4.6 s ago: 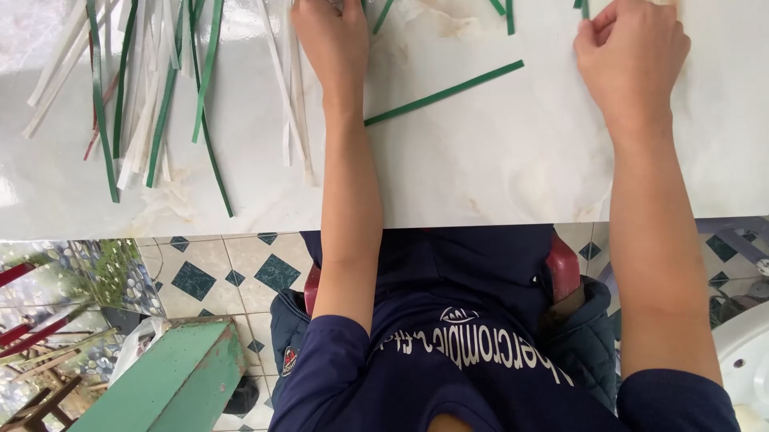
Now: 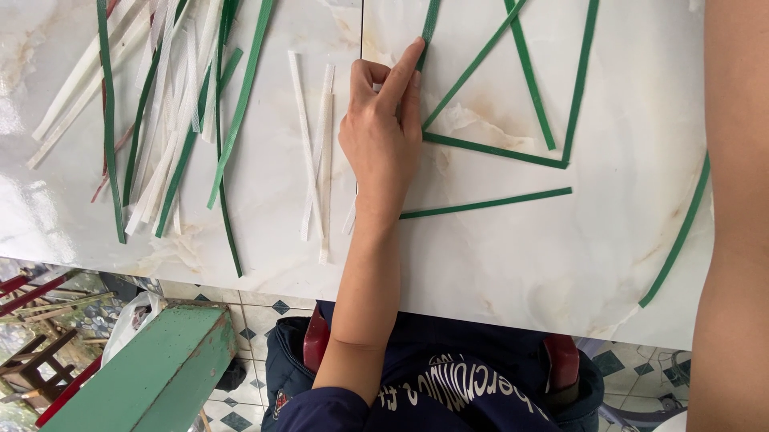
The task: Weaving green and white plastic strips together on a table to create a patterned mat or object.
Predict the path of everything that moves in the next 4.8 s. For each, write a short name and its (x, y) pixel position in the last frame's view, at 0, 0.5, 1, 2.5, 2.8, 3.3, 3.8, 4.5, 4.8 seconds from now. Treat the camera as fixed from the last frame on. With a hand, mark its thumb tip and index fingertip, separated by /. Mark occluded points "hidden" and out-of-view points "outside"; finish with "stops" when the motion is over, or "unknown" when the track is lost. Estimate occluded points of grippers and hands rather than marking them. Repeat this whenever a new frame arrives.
long curved green strip: hidden hidden hidden (711, 148) (725, 177) (704, 148) (704, 150) (709, 223) (709, 223)
straight green strip: (481, 203) (481, 203) (481, 203) (481, 203) (481, 203) (481, 203) (481, 203) (463, 203) (476, 228)
green plastic strip: (431, 18) (427, 24) (437, 27) (427, 147) stops
left hand: (405, 74)/(417, 44) (398, 75)/(417, 44) (416, 76)/(417, 46) (354, 173)/(395, 150) (332, 165)/(376, 136) (319, 158)/(355, 131) (312, 178)/(351, 179) (310, 170)/(352, 164) (299, 169)/(340, 170)

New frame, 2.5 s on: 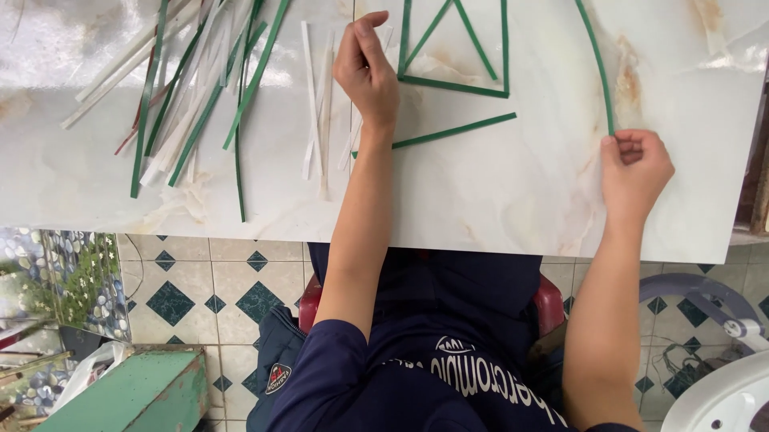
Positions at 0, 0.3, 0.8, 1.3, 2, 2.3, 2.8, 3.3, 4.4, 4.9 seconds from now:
long curved green strip: (598, 54) (614, 75) (594, 56) (595, 58) (599, 65) stops
straight green strip: (435, 136) (435, 136) (435, 136) (435, 136) (438, 133) (452, 161) (529, 154) (532, 152) (548, 166) (548, 162)
left hand: (360, 27)/(387, 23) (344, 29)/(373, 20) (335, 23)/(359, 15) (333, 21)/(357, 41) (332, 18)/(358, 30) (324, 16)/(350, 35) (334, 17)/(357, 28) (338, 16)/(360, 8) (341, 17)/(365, 11) (347, 16)/(366, 41)
right hand: (612, 140)/(617, 137) (607, 113)/(612, 112) (602, 90)/(604, 89) (605, 98)/(606, 90) (481, 126)/(481, 113) (499, 164)/(502, 166) (574, 174)/(574, 178) (497, 193)/(524, 158) (495, 200)/(541, 166) (546, 208)/(570, 178)

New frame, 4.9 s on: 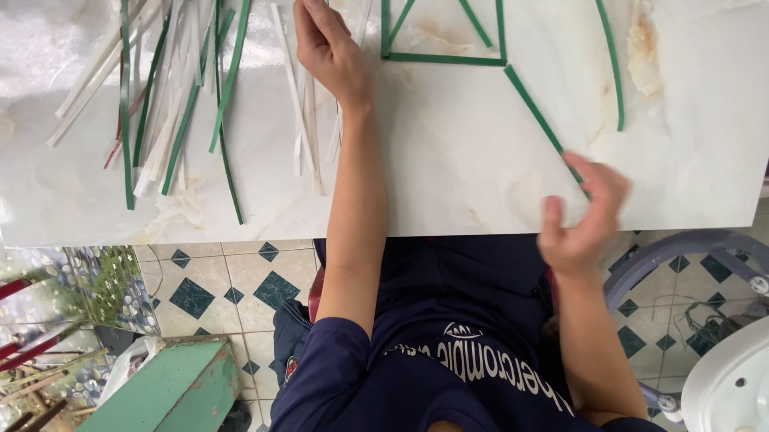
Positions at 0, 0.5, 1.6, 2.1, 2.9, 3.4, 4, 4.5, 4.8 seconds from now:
translucent white strip: (363, 24) (363, 24) (316, 75) (309, 81) (445, 208) (434, 192) (444, 195) (477, 177) (489, 179)
white plastic strip: (294, 90) (294, 90) (294, 90) (294, 90) (298, 106) (322, 144) (329, 146) (467, 159) (467, 161)
cream plastic strip: (311, 115) (311, 115) (311, 115) (311, 114) (311, 113) (335, 157) (337, 170) stops
left hand: (310, 2)/(336, 27) (306, 66)/(339, 68) (302, 133)/(300, 124) (331, 139)/(330, 140) (309, 130)/(296, 125) (317, 158)/(318, 163) (342, 169)/(338, 155) (461, 186)/(456, 156) (459, 190)/(465, 159)
right hand: (548, 195)/(573, 160) (436, 197)/(448, 160) (437, 201)/(450, 164) (445, 199)/(454, 169) (437, 201)/(432, 196) (440, 207)/(435, 209) (449, 201)/(444, 202) (478, 197)/(469, 200) (491, 195)/(479, 198)

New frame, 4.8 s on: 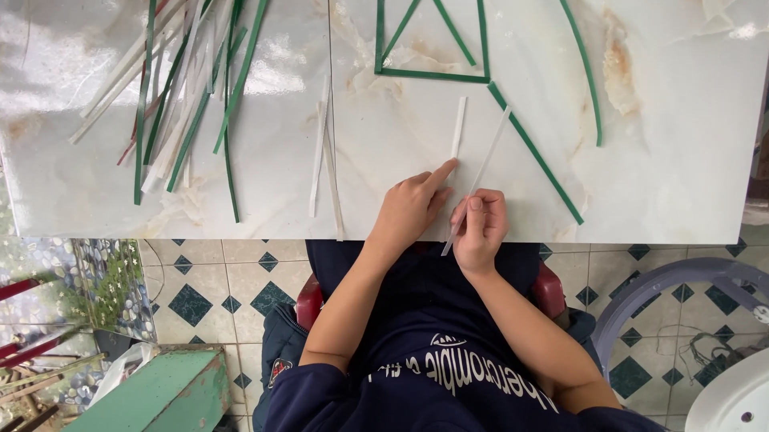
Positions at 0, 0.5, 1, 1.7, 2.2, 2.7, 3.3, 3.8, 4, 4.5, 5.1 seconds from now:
translucent white strip: (476, 181) (515, 202) (644, 164) (554, 64) stops
white plastic strip: (454, 162) (466, 162) (482, 157) (493, 153) (493, 153) (493, 153) (493, 153) (492, 154) (503, 154) stops
thin white plastic strip: (317, 156) (317, 156) (317, 156) (317, 156) (319, 136) (414, 158) (446, 156) (442, 155) (436, 159) (473, 154) (473, 161)
left hand: (447, 191)/(453, 162) (463, 191)/(463, 159) (491, 183)/(482, 158) (479, 176)/(468, 135) (310, 160)/(298, 133) (424, 176)/(422, 172) (437, 175)/(436, 158) (436, 179)/(439, 160) (438, 190)/(439, 162) (463, 189)/(470, 154) (310, 187)/(298, 163)
right hand: (478, 197)/(466, 200) (523, 199)/(516, 197) (643, 166)/(628, 175) (557, 62)/(555, 68) (463, 146)/(462, 152) (419, 244)/(416, 250) (428, 245)/(422, 253) (470, 213)/(482, 179) (482, 210)/(493, 178) (502, 200)/(510, 170) (518, 206)/(512, 190)

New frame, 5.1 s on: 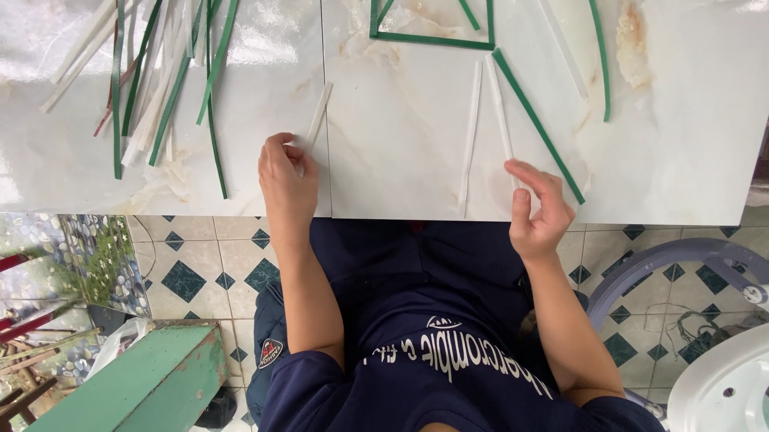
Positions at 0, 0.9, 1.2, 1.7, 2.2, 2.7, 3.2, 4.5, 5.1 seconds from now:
thin white plastic strip: (471, 138) (471, 138) (471, 138) (462, 134) (414, 130) (396, 130) (390, 122) (423, 162) (414, 180)
cream plastic strip: (310, 142) (306, 155) (506, 188) (680, 163) (665, 172) (663, 175) (608, 175) (600, 178) (600, 178)
left hand: (300, 164)/(287, 139) (307, 161)/(309, 148) (478, 212)/(475, 203) (456, 186)/(462, 163) (427, 171)/(421, 157) (409, 162)/(407, 145) (406, 160)/(404, 144) (438, 293)/(457, 220) outside
right hand: (518, 187)/(513, 169) (444, 228)/(435, 220) (490, 204)/(481, 203) (684, 166)/(685, 162) (663, 171)/(667, 167) (663, 171)/(670, 163) (603, 173)/(606, 168) (442, 214)/(438, 211) (440, 207)/(433, 200)

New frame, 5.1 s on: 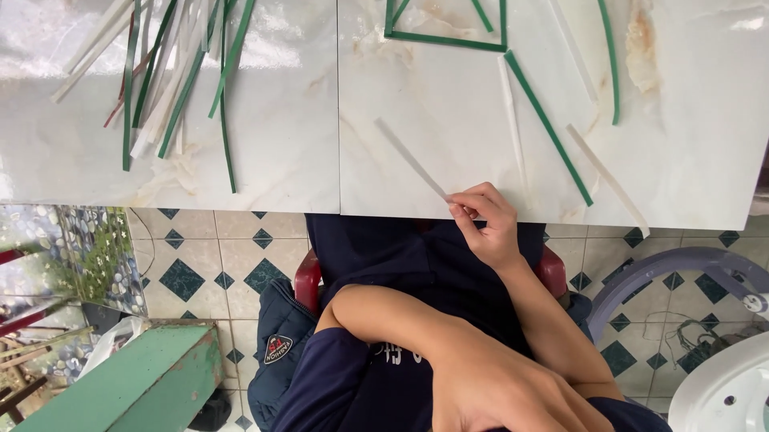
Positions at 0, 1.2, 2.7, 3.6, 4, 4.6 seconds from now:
thin white plastic strip: (427, 176) (301, 57) (325, 19) stops
wide light green strip: (242, 31) (242, 31) (239, 13) (364, 116) (364, 96) (369, 92)
left hand: outside (307, 75)/(310, 71) (228, 28)/(232, 32) (318, 126)/(322, 127) (369, 132)/(354, 107) (400, 136)/(367, 93)

